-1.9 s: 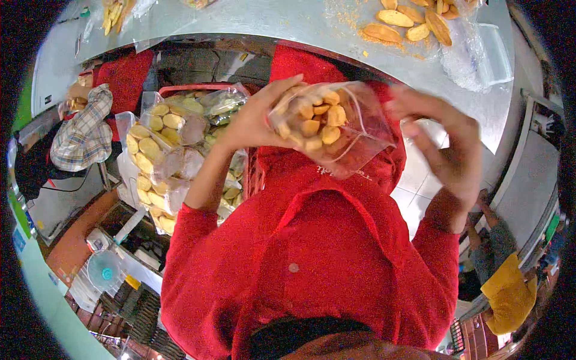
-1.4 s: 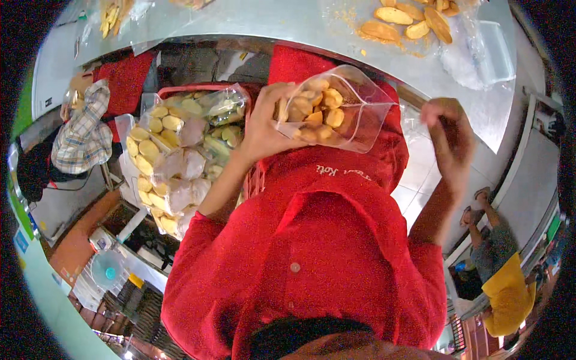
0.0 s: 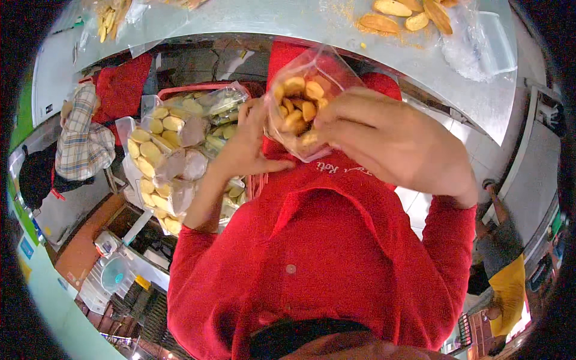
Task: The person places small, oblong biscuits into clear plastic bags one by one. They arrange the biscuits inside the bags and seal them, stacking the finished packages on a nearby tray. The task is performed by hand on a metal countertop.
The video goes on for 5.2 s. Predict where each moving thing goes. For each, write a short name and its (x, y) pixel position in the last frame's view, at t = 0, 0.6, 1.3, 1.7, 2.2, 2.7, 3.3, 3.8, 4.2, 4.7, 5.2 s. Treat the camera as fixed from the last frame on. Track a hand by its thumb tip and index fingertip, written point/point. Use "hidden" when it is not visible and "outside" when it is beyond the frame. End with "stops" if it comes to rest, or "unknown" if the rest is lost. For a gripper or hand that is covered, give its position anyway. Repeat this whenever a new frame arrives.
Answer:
clear plastic bag of biscuits: (308, 103) (299, 123) (300, 121) (339, 102) (338, 123) (334, 130) (324, 125) (319, 90) (309, 130) (323, 89) (318, 127)
pale yellow oblong biscuit: (392, 7) (392, 7) (392, 7) (392, 7) (392, 7) (392, 7) (392, 7) (392, 7) (383, 13) (327, 80) (310, 120)
golden brown oblong biscuit: (437, 16) (434, 9) outside (433, 14) stops
left hand: (288, 165)/(271, 95) (270, 151)/(280, 96) (292, 144)/(268, 97) (329, 133)/(304, 82) (292, 96)/(304, 83) (292, 102)/(305, 91) (291, 102)/(291, 78) (307, 130)/(297, 73) (289, 142)/(270, 97) (319, 123)/(288, 73) (305, 142)/(275, 102)
right hand: (347, 146)/(330, 130) (418, 11)/(416, 0) outside (369, 101)/(363, 84) (377, 149)/(373, 132) (372, 155)/(369, 137) (345, 140)/(339, 118) (443, 35)/(445, 27) (397, 14)/(400, 11) (363, 68)/(357, 58) (395, 142)/(397, 117)

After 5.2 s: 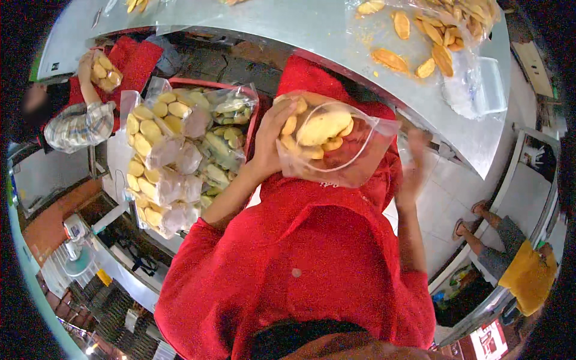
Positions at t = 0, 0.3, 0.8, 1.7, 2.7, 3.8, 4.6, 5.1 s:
clear plastic bag of biscuits: (328, 137) (330, 118) (313, 132) (300, 134) (292, 142) (300, 138) (313, 118) (187, 154)
pale yellow oblong biscuit: (324, 127) (320, 125) (301, 144) (289, 142) (272, 145) (281, 147) (304, 129) hidden
left hand: (311, 149)/(294, 104) (313, 152)/(298, 103) (279, 154)/(275, 118) (254, 138)/(252, 124) (278, 144)/(279, 129) (264, 149)/(260, 137) (262, 124)/(261, 120) (154, 184)/(149, 174)
right hand: (394, 161)/(398, 140) (425, 165)/(439, 145) (349, 155)/(354, 142) (343, 144)/(350, 135) (309, 135)/(311, 131) (333, 128)/(342, 131) (369, 105)/(373, 112) (365, 92)/(354, 78)

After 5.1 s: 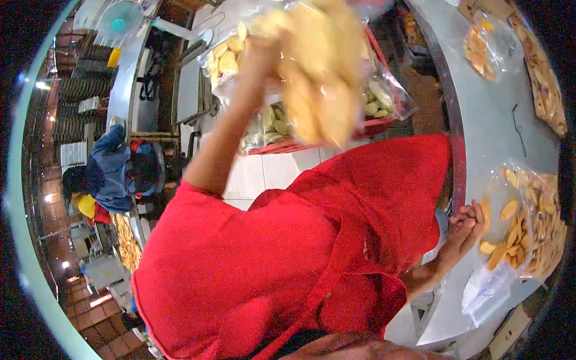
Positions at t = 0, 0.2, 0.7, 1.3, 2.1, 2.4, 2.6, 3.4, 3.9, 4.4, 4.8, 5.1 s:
clear plastic bag of biscuits: (317, 72) (226, 42) (235, 42) (222, 47) stops
empty clear zip bag: hidden hidden hidden hidden hidden hidden hidden (497, 292) (486, 294) (416, 174) (417, 186) (418, 187)
left hand: (287, 47)/(283, 38) (192, 20)/(213, 25) (189, 34)/(194, 48) (386, 194)/(401, 181) (400, 191)/(414, 180) unknown
right hand: (470, 218)/(472, 202) (459, 213)/(459, 200) (416, 244)/(421, 233) (484, 301)/(490, 306) (476, 303)/(476, 303) (478, 302)/(478, 302) (480, 301)/(480, 302) (485, 301)/(486, 302) (468, 287)/(475, 282) (400, 215)/(407, 203) (398, 221)/(410, 205) (394, 224)/(408, 208)

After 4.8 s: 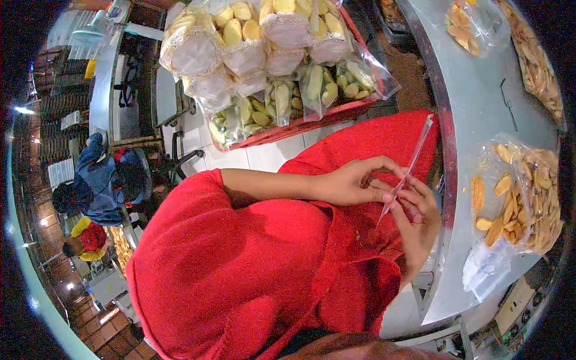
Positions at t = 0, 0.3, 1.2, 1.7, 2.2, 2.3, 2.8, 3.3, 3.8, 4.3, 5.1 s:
empty clear zip bag: (407, 169) (408, 170) (413, 160) (429, 178) (438, 197) (439, 197) (442, 232) (443, 228) (443, 237) (439, 227) (447, 223)
left hand: (387, 197)/(402, 174) (388, 198)/(402, 176) (393, 198)/(385, 190) (399, 208)/(397, 207) (396, 241)/(402, 242) (398, 238)/(405, 240) (476, 171)/(479, 167) (477, 154)/(469, 164) (482, 189)/(485, 174) (482, 158)/(489, 173) unknown
right hand: (390, 206)/(401, 189) (386, 210)/(399, 192) (392, 204)/(407, 195) (418, 212)/(419, 207) (461, 175)/(463, 155) (466, 167)/(465, 148) (469, 214)/(461, 177) (458, 206)/(454, 202) (471, 184)/(489, 196) (481, 180)/(506, 184) (475, 180)/(503, 182)

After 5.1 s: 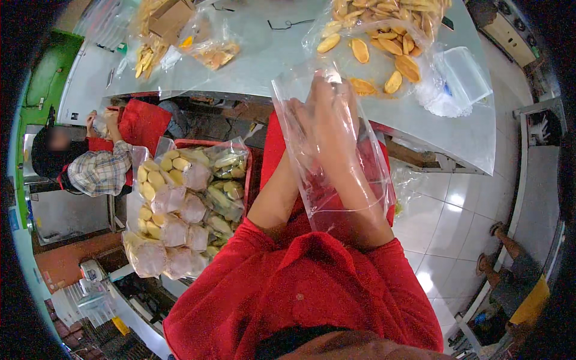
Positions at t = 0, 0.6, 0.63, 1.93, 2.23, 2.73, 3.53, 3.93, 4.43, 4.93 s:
empty clear zip bag: (333, 148) (335, 151) (335, 151) (332, 152) (327, 151) (359, 163) (226, 135) (237, 118) (313, 148) (316, 149)
white paper doily: hidden hidden hidden hidden hidden hidden (435, 90) (480, 130) (289, 112) (285, 107)
right hand: (300, 109)/(305, 75) (296, 109)/(295, 70) (296, 110)/(297, 69) (291, 109)/(281, 75) (301, 111)/(295, 77) (334, 155)/(355, 114) (434, 108)/(438, 109) (480, 130)/(482, 134) (302, 139)/(290, 124) (278, 116)/(279, 88)

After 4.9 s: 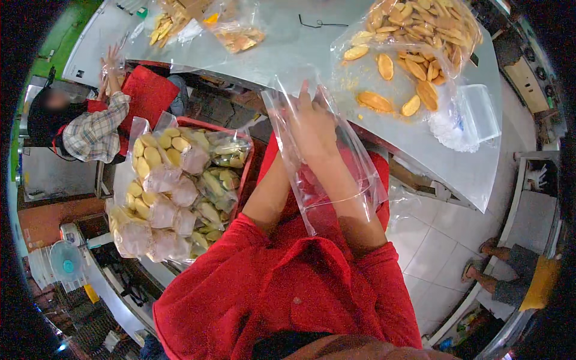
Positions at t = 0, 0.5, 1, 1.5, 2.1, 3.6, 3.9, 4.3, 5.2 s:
empty clear zip bag: (324, 157) (323, 164) (325, 160) (329, 161) (333, 161) (336, 166) (336, 166) (317, 157) (308, 151)
white paper doily: (301, 110) (305, 115) (304, 102) (304, 98) (316, 89) (325, 89) (323, 89) (290, 89) (276, 88)
left hand: (283, 107)/(307, 88) (297, 114)/(312, 97) (312, 120)/(320, 103) (320, 120)/(325, 105) (328, 115)/(328, 97) (344, 128)/(338, 103) (345, 131)/(335, 105) (318, 116)/(316, 101) (262, 102)/(294, 95)
right hand: (292, 118)/(299, 89) (304, 124)/(305, 93) (301, 116)/(302, 99) (299, 114)/(308, 91) (310, 113)/(311, 91) (312, 116)/(313, 97) (307, 117)/(308, 98) (293, 134)/(289, 115) (291, 137)/(287, 115)

